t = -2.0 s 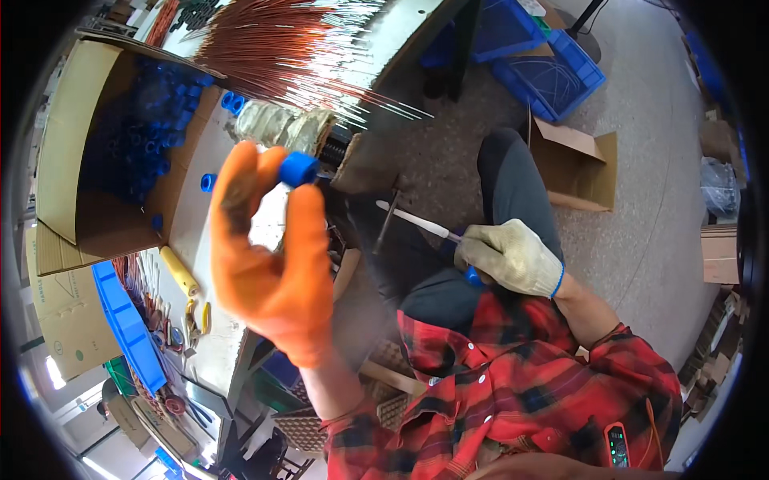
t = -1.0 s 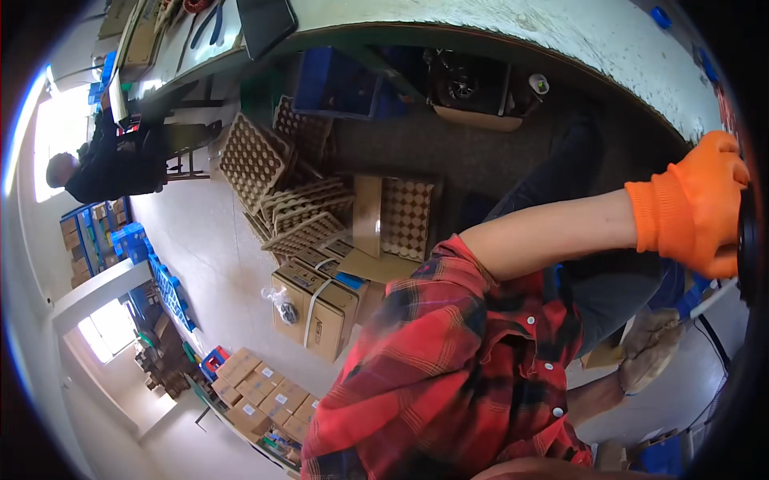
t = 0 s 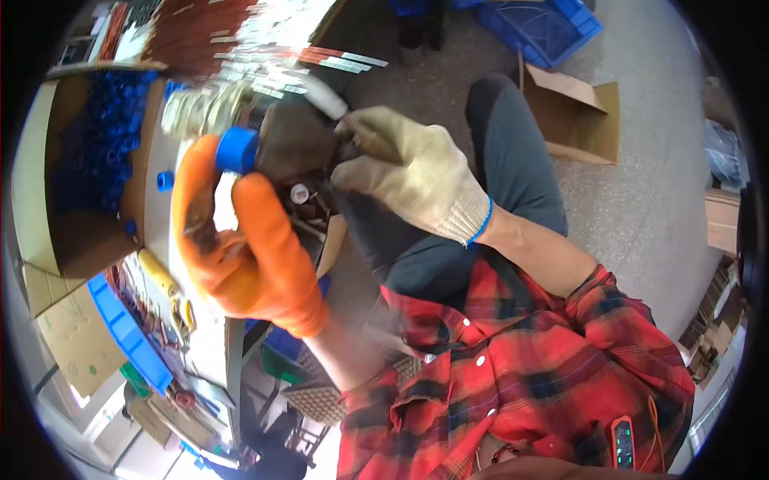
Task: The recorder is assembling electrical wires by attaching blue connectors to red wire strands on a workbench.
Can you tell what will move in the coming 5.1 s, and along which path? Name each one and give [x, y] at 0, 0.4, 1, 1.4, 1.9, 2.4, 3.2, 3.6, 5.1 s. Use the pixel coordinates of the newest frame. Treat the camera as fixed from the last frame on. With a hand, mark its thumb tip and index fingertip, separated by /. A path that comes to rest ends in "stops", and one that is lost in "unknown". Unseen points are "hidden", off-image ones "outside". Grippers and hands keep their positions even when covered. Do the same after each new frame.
white hook tool with yellow handle: [340, 114] [351, 15] [466, 6] [526, 180] [535, 230] [345, 176] [334, 87] [213, 146] [367, 162]
small bunch of red copper wires: [315, 56] [316, 39] [342, 32] [382, 179] [440, 269] [322, 213] [309, 129] [256, 121] [346, 183]
left hand: [241, 180]/[188, 161] [274, 233]/[249, 200] [357, 223]/[337, 191] [352, 204]/[334, 152] [319, 245]/[288, 201] [296, 197]/[320, 175] [171, 198]/[160, 162] [197, 175]/[190, 145] [244, 155]/[267, 153]
right hand: [329, 180]/[350, 131] [368, 64]/[388, 54] [431, 55]/[432, 91] [524, 212]/[511, 222] [530, 264]/[529, 235] [358, 225]/[374, 222] [362, 140]/[377, 118] [290, 149]/[308, 99] [340, 154]/[275, 135]

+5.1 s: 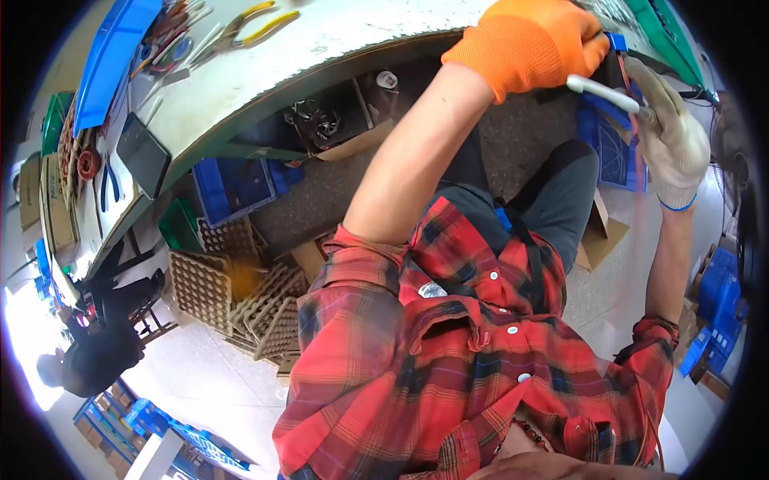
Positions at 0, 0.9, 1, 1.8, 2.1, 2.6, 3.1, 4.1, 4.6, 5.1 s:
white hook tool with yellow handle: [633, 107] [614, 133] [620, 115] [607, 101] [584, 287] [607, 105] [593, 290] [611, 214] [598, 92] [590, 254]
small bunch of red copper wires: [628, 102] [588, 18] [591, 26] [588, 27] [582, 43] [586, 48] [570, 60] [574, 34] [576, 20] [582, 34]
left hand: [598, 39]/[573, 43] [587, 44]/[572, 42] [590, 39]/[573, 36] [587, 43]/[569, 43] [590, 36]/[566, 40] [585, 47]/[570, 47] [586, 33]/[563, 36] [659, 100]/[656, 77] outside outside
right hand: [621, 92]/[619, 58] [620, 161]/[614, 161] [622, 138]/[628, 144] [615, 153]/[608, 160] [596, 309]/[592, 317] [618, 126]/[613, 137] [597, 294]/[590, 311] [622, 241]/[616, 243] [614, 117]/[600, 124] [593, 285]/[589, 289]

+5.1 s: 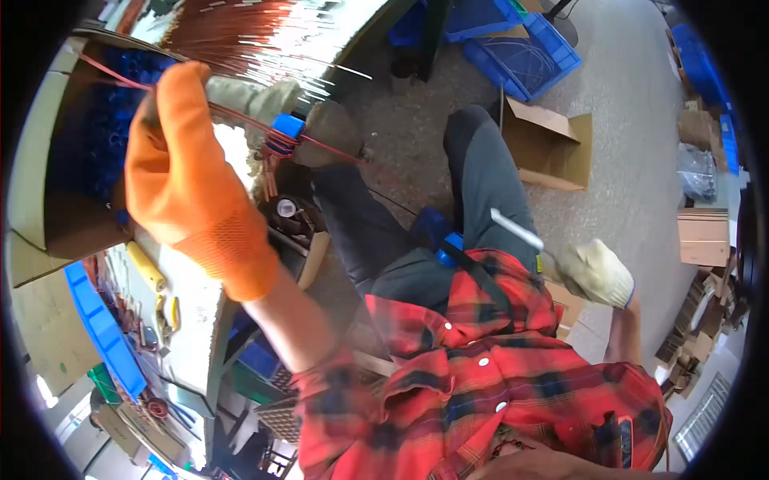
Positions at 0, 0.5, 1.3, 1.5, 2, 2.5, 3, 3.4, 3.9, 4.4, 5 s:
white hook tool with yellow handle: [538, 244] [420, 162] [401, 170] [387, 157] [532, 256] [523, 246] [408, 185] [361, 212] [394, 200] [465, 250] [474, 276]
small bunch of red copper wires: [279, 140] [276, 134] [275, 132] [276, 136] [292, 150] [268, 176] [269, 137] [267, 143] [281, 144] [283, 138] [253, 223]
left hand: [180, 75]/[196, 74] [158, 88]/[183, 95] [194, 53]/[196, 72] [193, 69]/[210, 66] [154, 87]/[183, 57] [214, 132]/[184, 76] [211, 22]/[229, 17] [154, 67]/[200, 41] [184, 74]/[215, 68] [223, 39]/[231, 27] [279, 164]/[177, 79]
right hand: [557, 275]/[558, 278] [454, 185]/[458, 187] [433, 200]/[439, 194] [419, 184]/[431, 171] [543, 277]/[542, 277] [546, 257]/[546, 271] [444, 201]/[448, 212] [402, 250]/[408, 273] [428, 222]/[418, 232] [485, 257]/[484, 282] [491, 281]/[510, 298]

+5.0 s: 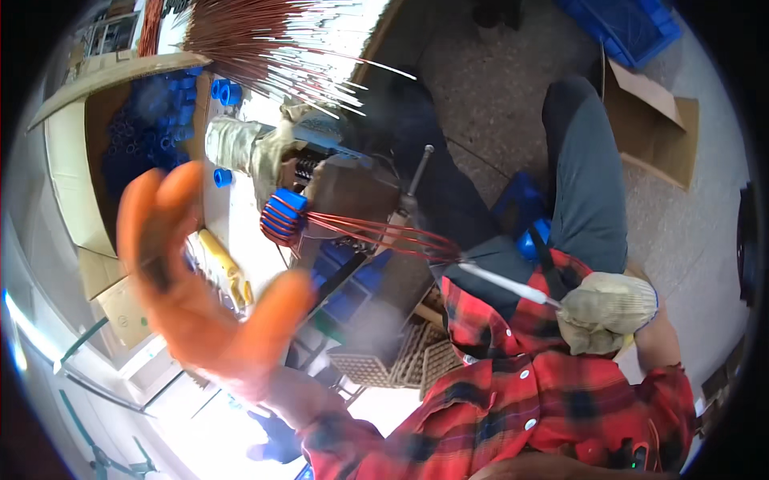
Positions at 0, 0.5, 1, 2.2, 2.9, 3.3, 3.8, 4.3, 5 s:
blue ring core: [284, 214] [278, 222] [275, 239] [294, 176] [328, 151] stops
white hook tool with yellow handle: [541, 298] [493, 279] [498, 181] [499, 156] [431, 116] [495, 205] [432, 168] [554, 231] [423, 150]
small bunch of red copper wires: [315, 221] [275, 230] [302, 252] [294, 229] [301, 239] [306, 157] [299, 183] [343, 134] [304, 187]
left hand: [287, 249]/[158, 175] [316, 164]/[236, 150] [253, 244]/[222, 189] [298, 228]/[282, 200] [329, 271]/[272, 248] [122, 176]/[109, 153] [75, 168]/[115, 103] unknown
right hand: [557, 306]/[568, 334] [533, 286]/[538, 291] [512, 241]/[522, 242] [422, 207]/[429, 154] [415, 182]/[430, 164] [507, 245]/[526, 215] [465, 221]/[491, 197] [561, 281]/[575, 272] [477, 215]/[509, 197]

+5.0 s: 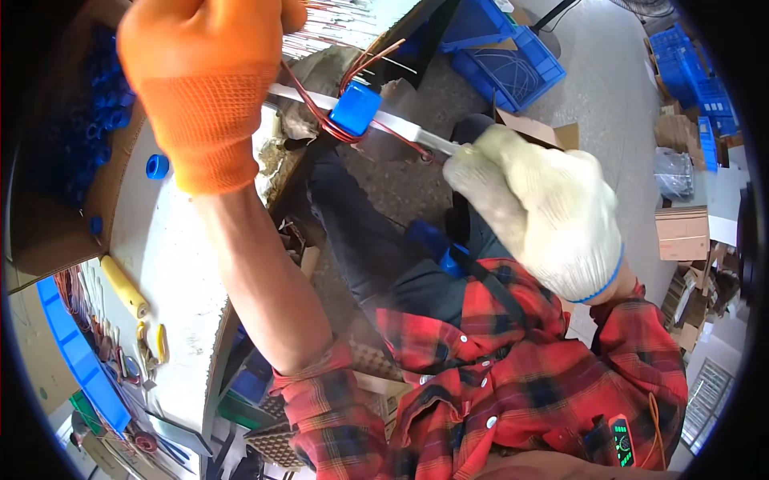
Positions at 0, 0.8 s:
white hook tool with yellow handle: [418, 134] [521, 279]
small bunch of red copper wires: [334, 128] [330, 163]
right hand: [472, 182]/[491, 169] [532, 300]/[525, 291]

